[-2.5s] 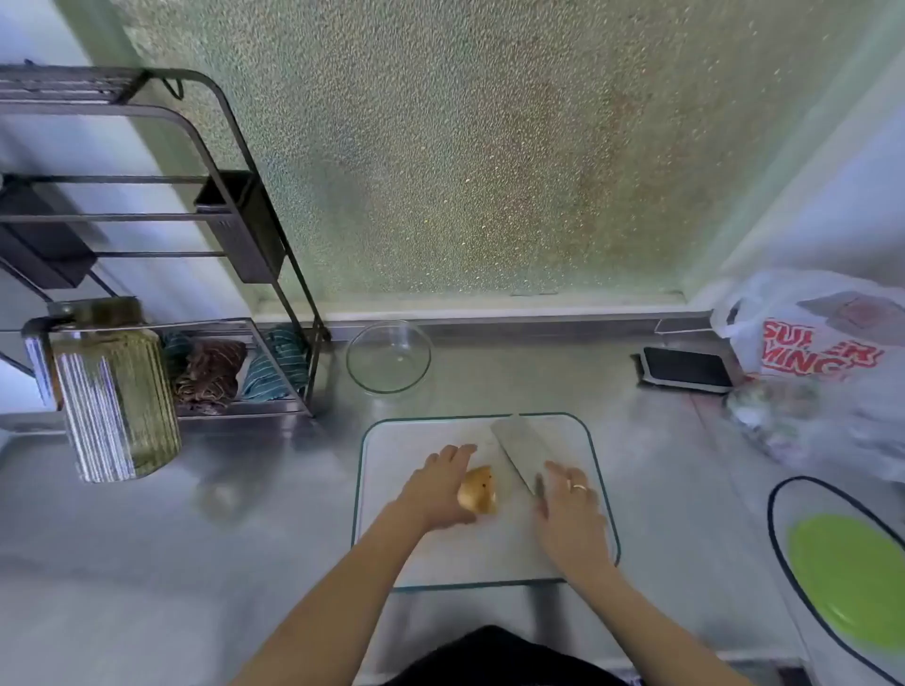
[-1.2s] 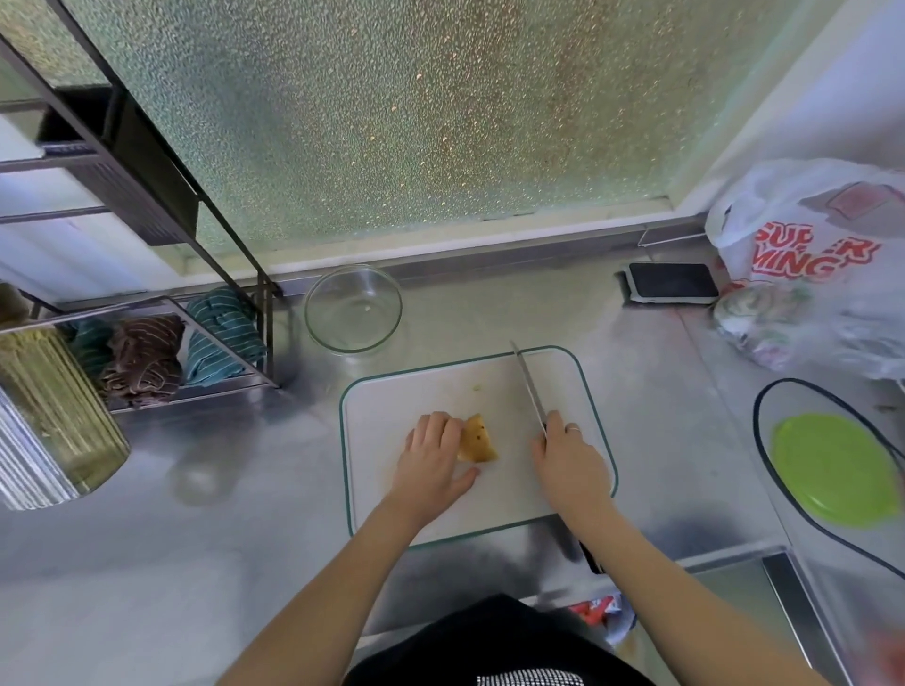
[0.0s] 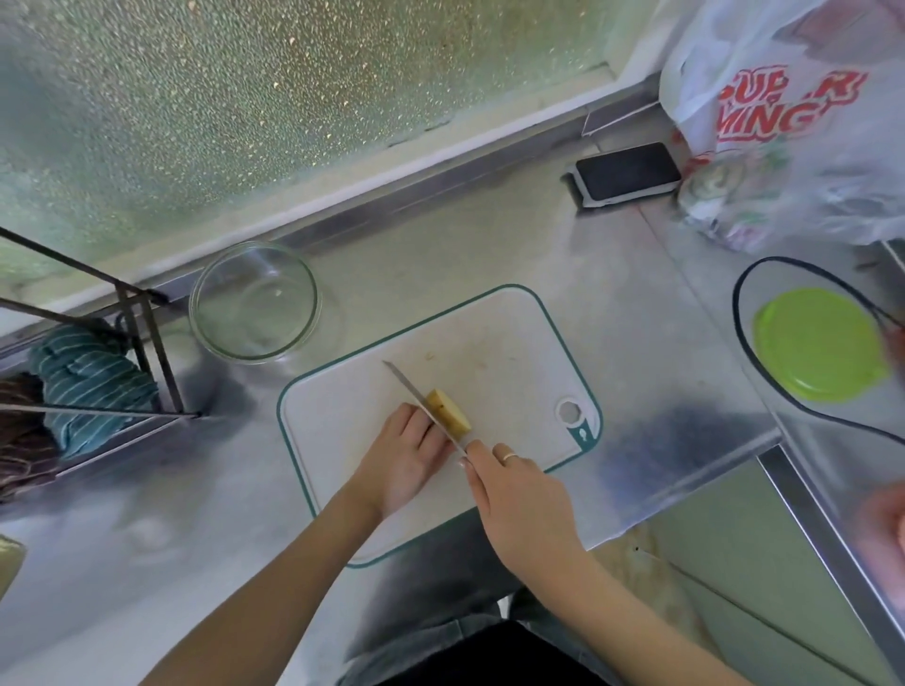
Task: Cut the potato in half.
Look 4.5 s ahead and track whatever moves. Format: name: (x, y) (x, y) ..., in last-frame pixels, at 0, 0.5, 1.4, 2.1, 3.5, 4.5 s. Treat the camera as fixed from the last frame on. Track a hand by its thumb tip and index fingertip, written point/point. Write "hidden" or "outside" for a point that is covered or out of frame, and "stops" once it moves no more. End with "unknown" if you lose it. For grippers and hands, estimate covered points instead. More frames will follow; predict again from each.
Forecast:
cleaver with black handle: (444, 429) (453, 432) (439, 419) (450, 418) (498, 410) (432, 425)
yellow potato chunk with skin: (444, 416) (444, 413) (440, 410) (444, 409) (425, 419) (423, 413)
left hand: (449, 438)/(447, 418) (459, 431)/(448, 424) (451, 429)/(447, 416) (458, 423)/(448, 422) (470, 383)/(471, 320) (431, 434)/(423, 427)
right hand: (467, 470)/(479, 463) (461, 461)/(468, 443) (460, 482)/(465, 447) (461, 439)/(459, 416) (535, 450)/(535, 430) (454, 448)/(459, 441)

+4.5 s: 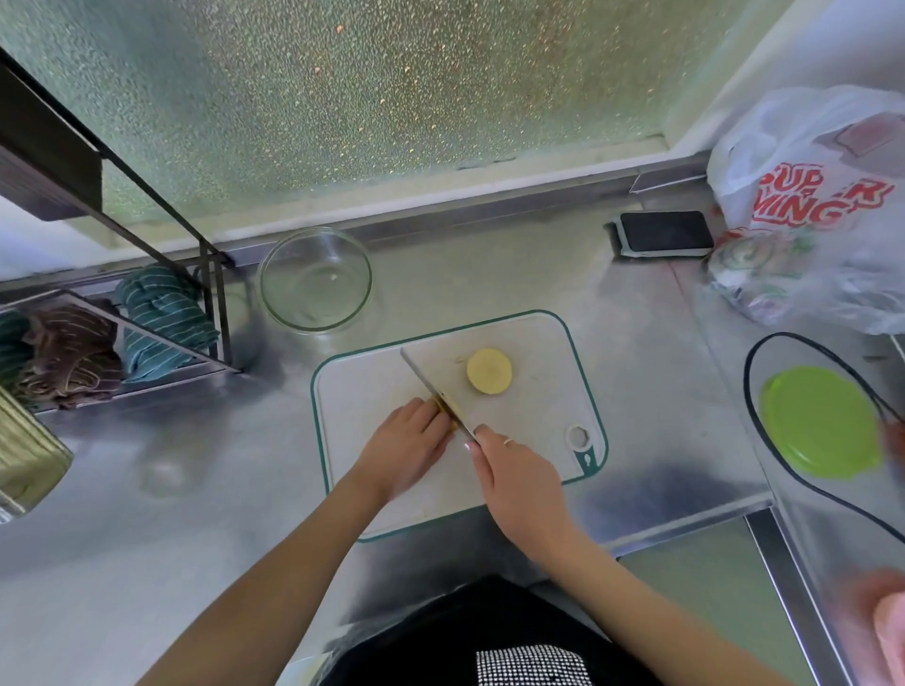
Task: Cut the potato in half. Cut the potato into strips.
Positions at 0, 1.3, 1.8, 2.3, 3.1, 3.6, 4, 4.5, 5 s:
cleaver with black handle: (455, 419) (451, 419) (453, 418) (453, 422) (479, 399) (510, 409) (510, 410) (546, 451) (530, 440)
yellow potato chunk with skin: (444, 410) (447, 408) (447, 407) (447, 408) (457, 398) (461, 401) stops
left hand: (450, 429)/(443, 422) (451, 430)/(451, 420) (451, 430)/(450, 423) (451, 426)/(450, 424) (457, 419)/(463, 408) (514, 385)/(496, 348) (516, 371)/(493, 349) (493, 386)/(506, 347) (467, 425)/(461, 386)
right hand: (473, 442)/(476, 438) (472, 459)/(479, 444) (469, 452)/(477, 434) (469, 458)/(474, 440) (492, 408)/(496, 413) (520, 423)/(523, 411) (542, 453)/(545, 432) (577, 508)/(585, 487) (545, 462)/(559, 473)

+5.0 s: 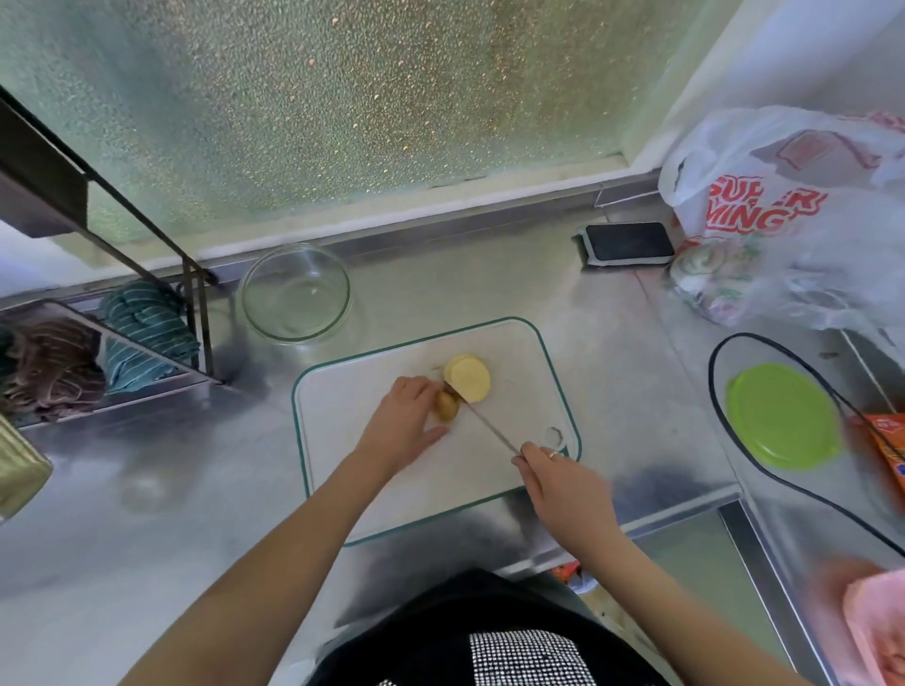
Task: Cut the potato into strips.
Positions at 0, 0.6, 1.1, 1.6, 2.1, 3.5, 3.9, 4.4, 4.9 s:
cleaver with black handle: (503, 440) (468, 426) (438, 433) (424, 439) (422, 443) (463, 440) (451, 444) (505, 416) (517, 417)
yellow potato chunk with skin: (444, 406) (411, 427) (422, 433) (421, 430) (421, 431) (442, 411) (419, 407) (371, 398) (385, 400)
left hand: (445, 429)/(438, 392) (426, 439)/(407, 416) (426, 443)/(414, 441) (421, 443)/(416, 440) (418, 444)/(414, 439) (430, 408)/(393, 389) (450, 408)/(462, 392) (408, 414)/(402, 387) (405, 407)/(387, 386)
right hand: (518, 460)/(532, 470) (476, 446)/(485, 467) (446, 453)/(454, 471) (439, 464)/(446, 463) (440, 468)/(445, 458) (473, 429)/(474, 452) (457, 426)/(444, 446) (509, 410)/(510, 436) (523, 408)/(520, 436)

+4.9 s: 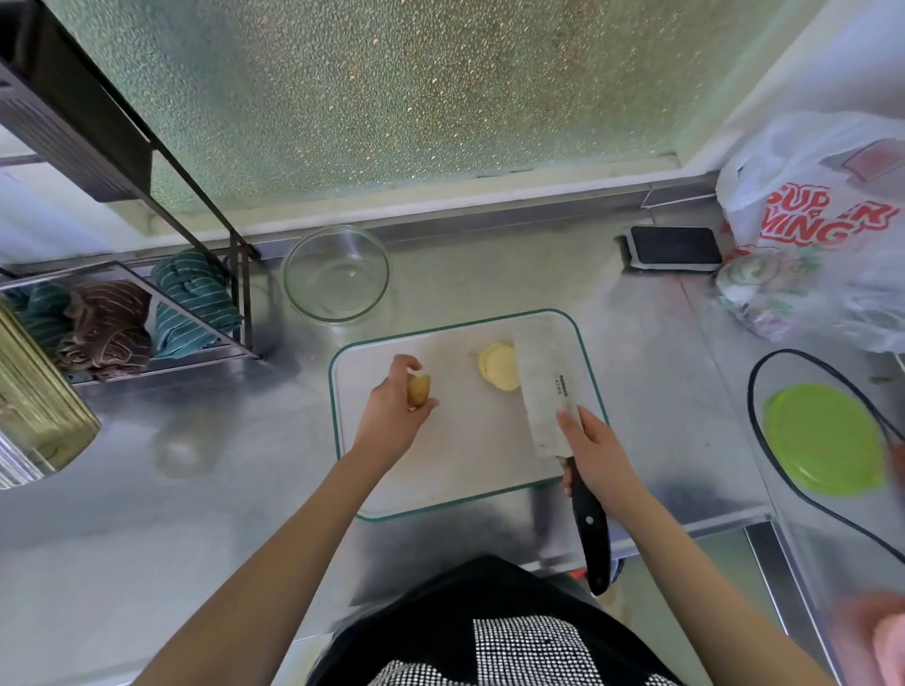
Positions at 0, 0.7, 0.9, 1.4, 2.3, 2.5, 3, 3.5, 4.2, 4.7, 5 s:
cleaver with black handle: (550, 416) (568, 409) (577, 406) (583, 410) (514, 401) (519, 401) (523, 405) (550, 394) (546, 396) (549, 399) (550, 404)
yellow potato chunk with skin: (417, 388) (423, 372) stops
stack of round potato slices: (499, 365) (499, 365) (501, 368) (505, 377) (482, 417) (489, 414) (491, 417) (490, 398) (486, 421) (506, 416) (505, 416)
left hand: (437, 396)/(420, 373) (471, 371)/(460, 318) (524, 392)/(531, 352) (508, 389)/(511, 354) (491, 435)/(469, 389) (499, 431)/(474, 387) (501, 431)/(478, 383) (501, 419)/(477, 379) (492, 438)/(477, 376) (515, 434)/(493, 382) (519, 435)/(495, 384)
right hand: (557, 408)/(552, 435) (577, 408)/(581, 439) (584, 406)/(579, 435) (588, 410)/(583, 437) (525, 415)/(532, 436) (531, 413)/(535, 431) (534, 408)/(538, 432) (561, 402)/(573, 427) (556, 405)/(564, 431) (558, 408)/(567, 436) (560, 413)/(578, 442)

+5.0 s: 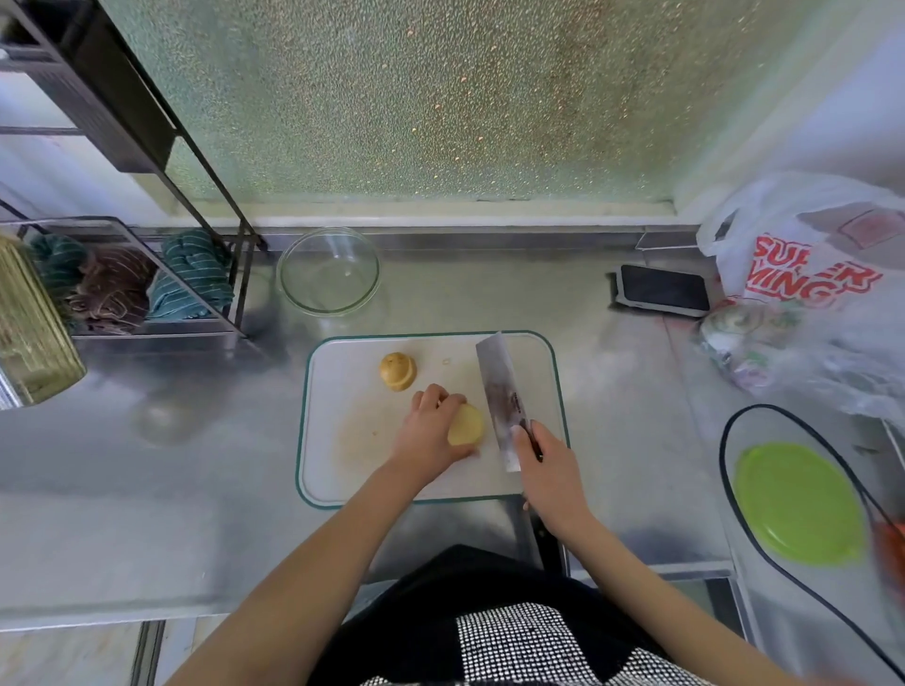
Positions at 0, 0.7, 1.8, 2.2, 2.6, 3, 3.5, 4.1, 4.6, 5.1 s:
cleaver with black handle: (508, 417) (509, 412) (484, 411) (480, 414) (481, 414) (470, 417) (500, 434) (514, 431) (513, 446) (513, 425)
small potato wedge: hidden hidden hidden hidden hidden hidden (505, 402) (510, 378) (507, 390) hidden
left hand: (478, 447)/(463, 394) (483, 440)/(453, 390) (471, 433)/(469, 425) (468, 431)/(469, 423) (468, 432)/(468, 425) (460, 432)/(464, 425) (491, 379)/(480, 361) (512, 380)/(512, 372) (503, 388)/(507, 380) (456, 433)/(445, 431)
right hand: (517, 428)/(528, 458) (517, 422)/(524, 453) (492, 434)/(494, 433) (490, 435)/(489, 431) (487, 434)/(490, 424) (481, 467)/(488, 445) (531, 469)/(526, 446) (551, 470)/(544, 444) (529, 486)/(537, 476) (519, 445)/(518, 466)

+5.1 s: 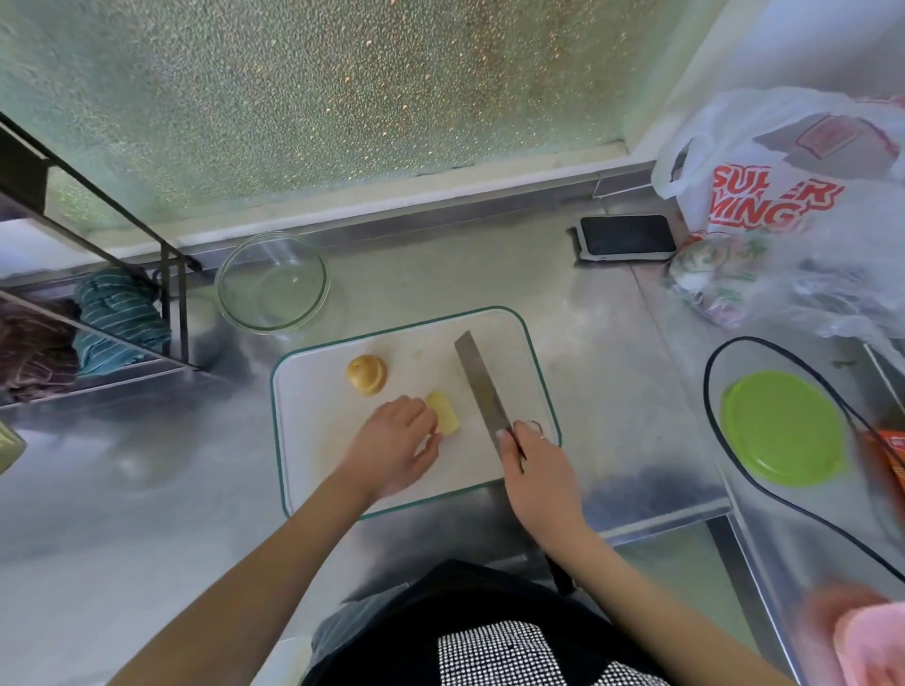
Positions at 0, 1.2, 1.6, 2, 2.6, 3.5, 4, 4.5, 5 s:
cleaver with black handle: (493, 412) (450, 421) (477, 404) (451, 414) (441, 419) (444, 424) (467, 411) (438, 421) (439, 429)
left hand: (437, 431)/(426, 430) (446, 430)/(441, 426) (438, 437)/(430, 431) (431, 434)/(421, 424) (432, 439)/(429, 429) (439, 437)/(437, 429) (419, 438)/(410, 436) (425, 433)/(419, 432) (427, 432)/(424, 428)
right hand: (502, 431)/(505, 452) (457, 437)/(460, 428) (486, 425)/(488, 431) (460, 435)/(462, 435) (455, 442)/(460, 451) (454, 439)/(459, 432) (477, 430)/(482, 450) (450, 441)/(455, 450) (451, 445)/(458, 448)

